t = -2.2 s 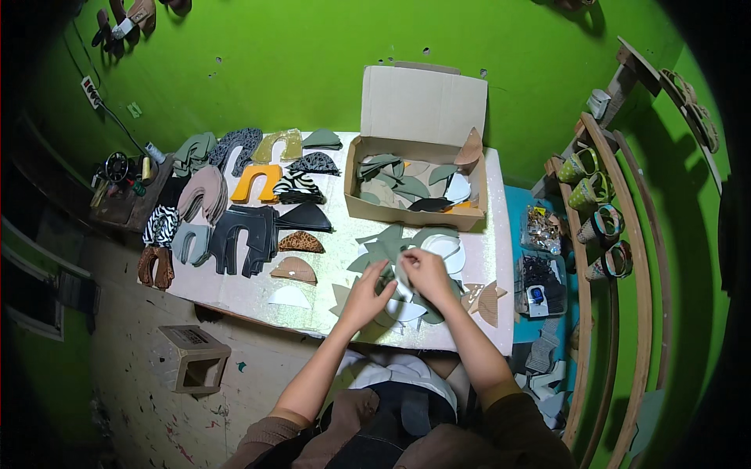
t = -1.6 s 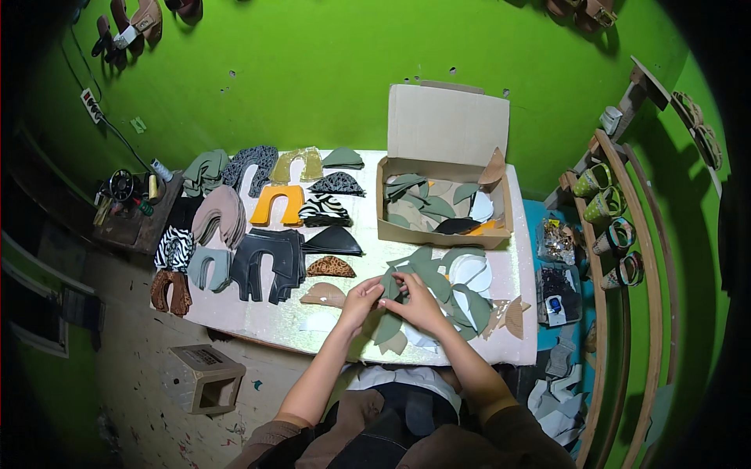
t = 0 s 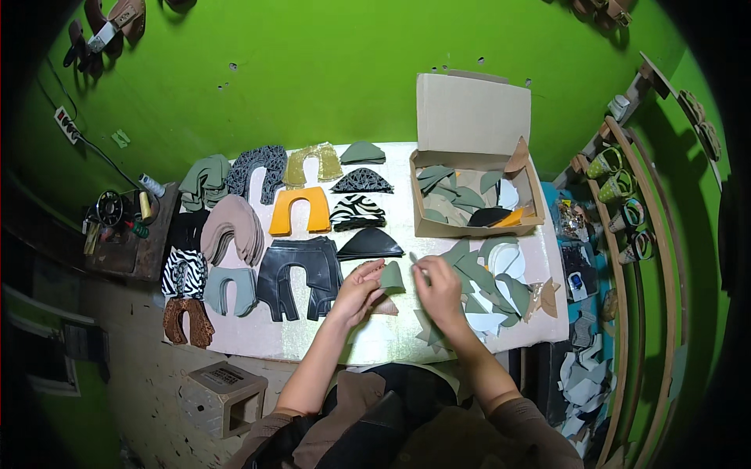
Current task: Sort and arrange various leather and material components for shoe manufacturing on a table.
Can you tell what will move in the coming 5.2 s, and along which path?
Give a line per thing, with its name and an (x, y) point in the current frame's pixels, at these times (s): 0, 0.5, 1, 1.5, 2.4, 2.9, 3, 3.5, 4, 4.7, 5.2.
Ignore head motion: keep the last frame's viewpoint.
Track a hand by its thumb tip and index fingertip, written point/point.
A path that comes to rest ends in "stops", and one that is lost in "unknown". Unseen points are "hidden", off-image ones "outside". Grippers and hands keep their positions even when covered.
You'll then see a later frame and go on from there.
olive green half-moon leather pieces: (392, 278) (396, 276) (395, 283) (393, 265) (387, 260) (386, 257) (384, 251) (374, 181) (361, 155) stops
left hand: (380, 282)/(382, 261) (383, 283)/(384, 263) (376, 275)/(380, 256) (388, 277)/(381, 251) (379, 270)/(378, 255) (378, 264)/(377, 251) (374, 254)/(374, 246) (352, 187)/(350, 184) (345, 157)/(343, 152) (354, 172)/(359, 156) (416, 241)/(421, 227)
right hand: (416, 269)/(420, 265) (393, 297)/(393, 287) (401, 283)/(397, 274) (403, 267)/(396, 249) (406, 268)/(404, 253) (402, 265)/(402, 258) (401, 257)/(401, 248) (392, 186)/(392, 177) (380, 154)/(376, 147) (380, 152)/(371, 145) (437, 226)/(435, 223)

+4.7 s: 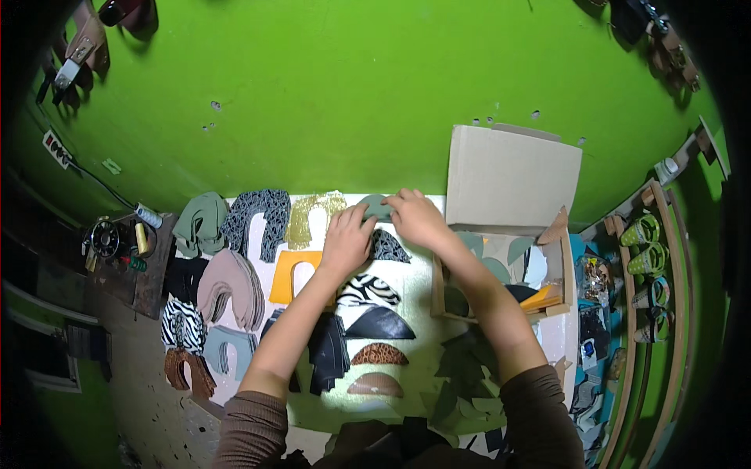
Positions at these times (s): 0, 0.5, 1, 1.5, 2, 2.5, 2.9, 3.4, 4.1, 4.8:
olive green half-moon leather pieces: hidden hidden (443, 344) (420, 350) (410, 349) (415, 357) (413, 354) (414, 352) (420, 365) (421, 386)
left hand: (365, 235)/(371, 217) (429, 327)/(436, 314) (439, 350)/(431, 336) (410, 359)/(412, 346) (397, 359)/(401, 341) (399, 357)/(409, 349) (401, 362)/(406, 350) (398, 356)/(403, 349) (403, 371)/(409, 363) (407, 374)/(417, 370)
right hand: (396, 214)/(386, 202) (455, 316)/(452, 310) (453, 340)/(448, 334) (457, 358)/(458, 347) (451, 350)/(447, 341) (432, 350)/(430, 343) (429, 349)/(429, 338) (444, 373)/(451, 367) (444, 379)/(443, 372) (422, 380)/(415, 373)

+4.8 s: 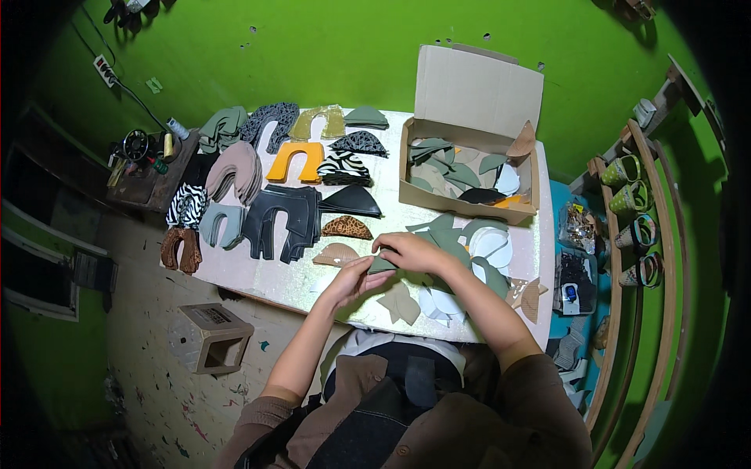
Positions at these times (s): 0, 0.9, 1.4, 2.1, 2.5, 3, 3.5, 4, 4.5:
olive green half-moon leather pieces: (381, 264) (371, 216) (357, 149) (367, 121) stops
left hand: (371, 255)/(383, 258) (358, 231)/(361, 220) (345, 160)/(344, 149) (355, 128)/(355, 120) (361, 139)/(364, 125) (357, 156)/(366, 142) (391, 253)/(408, 241) (408, 265)/(407, 244) (405, 246)/(407, 241)
right hand: (382, 256)/(377, 250) (384, 221)/(382, 213) (371, 161)/(372, 144) (384, 125)/(383, 119) (382, 138)/(377, 126) (389, 152)/(378, 142) (443, 240)/(439, 234) (428, 261)/(431, 251) (444, 240)/(442, 236)

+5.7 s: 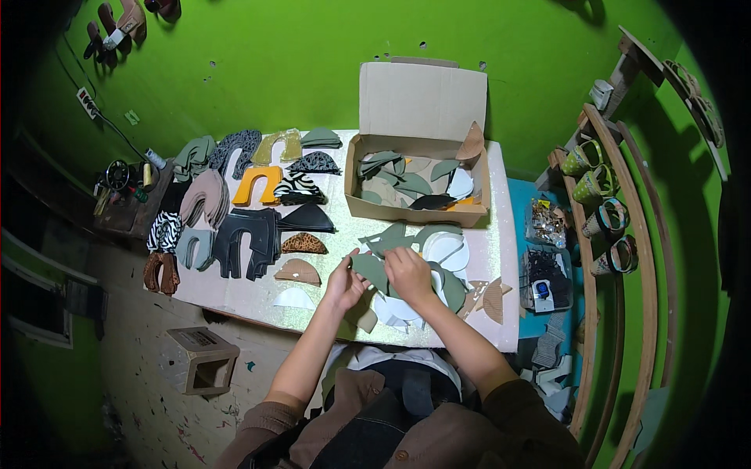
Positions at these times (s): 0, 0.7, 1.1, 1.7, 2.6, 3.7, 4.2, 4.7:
olive green half-moon leather pieces: (368, 269) (364, 269) (368, 275) (363, 271) (372, 270) (321, 188) (317, 138) (321, 140)
left hand: (346, 255)/(359, 249) (352, 261)/(364, 256) (350, 258)/(362, 256) (352, 276)/(353, 271) (349, 262)/(363, 266) (300, 198)/(304, 198) (300, 147)/(301, 148) (309, 147)/(308, 141)
right hand: (388, 262)/(387, 255) (369, 282)/(369, 269) (375, 276)/(376, 264) (410, 264)/(413, 251) (374, 260)/(369, 256) (334, 190)/(337, 185) (339, 148)/(338, 142) (344, 143)/(345, 138)

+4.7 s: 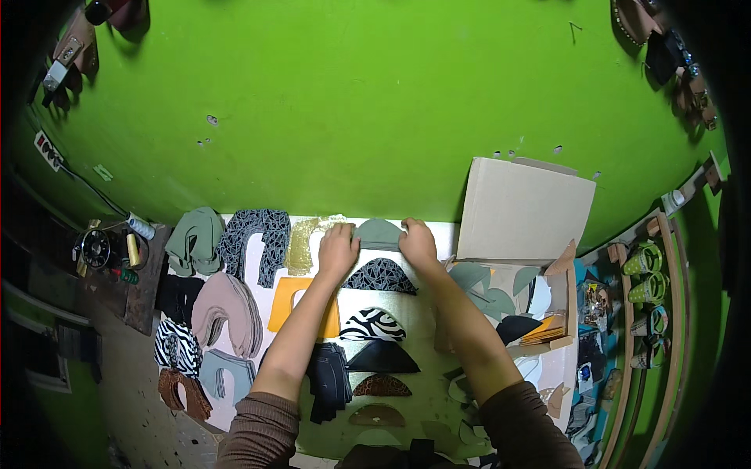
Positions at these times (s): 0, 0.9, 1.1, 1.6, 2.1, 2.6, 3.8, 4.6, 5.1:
olive green half-moon leather pieces: hidden hidden hidden (473, 367) (473, 367) (473, 381) (479, 394) (457, 405) (439, 401)
left hand: (360, 238)/(355, 227) (401, 310)/(400, 284) (429, 354)/(430, 333) (448, 400)/(453, 384) (463, 396)/(475, 381) (469, 389)/(462, 385) (468, 401)/(474, 398) (432, 410)/(441, 410) (416, 411)/(429, 404)
right hand: (404, 233)/(404, 223) (420, 304)/(410, 289) (445, 349)/(437, 336) (492, 383)/(496, 381) (500, 389)/(494, 377) (524, 367)/(524, 354) (489, 407)/(492, 392) (483, 405)/(484, 398) (440, 427)/(434, 420)

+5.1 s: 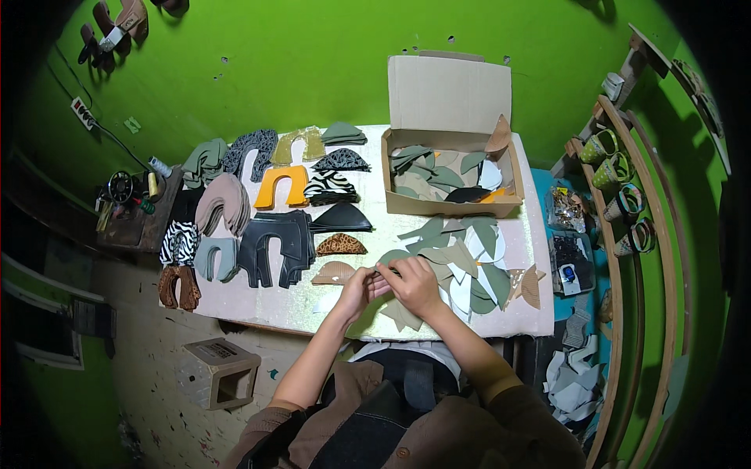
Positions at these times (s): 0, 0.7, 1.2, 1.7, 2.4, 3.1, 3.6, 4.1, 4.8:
olive green half-moon leather pieces: (393, 259) (391, 264) (383, 266) (385, 260) (381, 262) (374, 257) (373, 253) (383, 242) (342, 147)
left hand: (371, 268)/(387, 269) (372, 265)/(386, 271) (373, 269)/(378, 258) (368, 259)/(375, 252) (359, 248)/(377, 251) (354, 243)/(380, 249) (355, 241)/(383, 247) (364, 239)/(374, 231) (326, 147)/(328, 141)
right hand: (393, 280)/(383, 265) (398, 269)/(402, 249) (396, 265)/(391, 257) (418, 251)/(425, 240) (429, 231)/(430, 226) (393, 255)/(388, 251) (393, 256)/(390, 251) (397, 241)/(395, 230) (359, 146)/(354, 141)

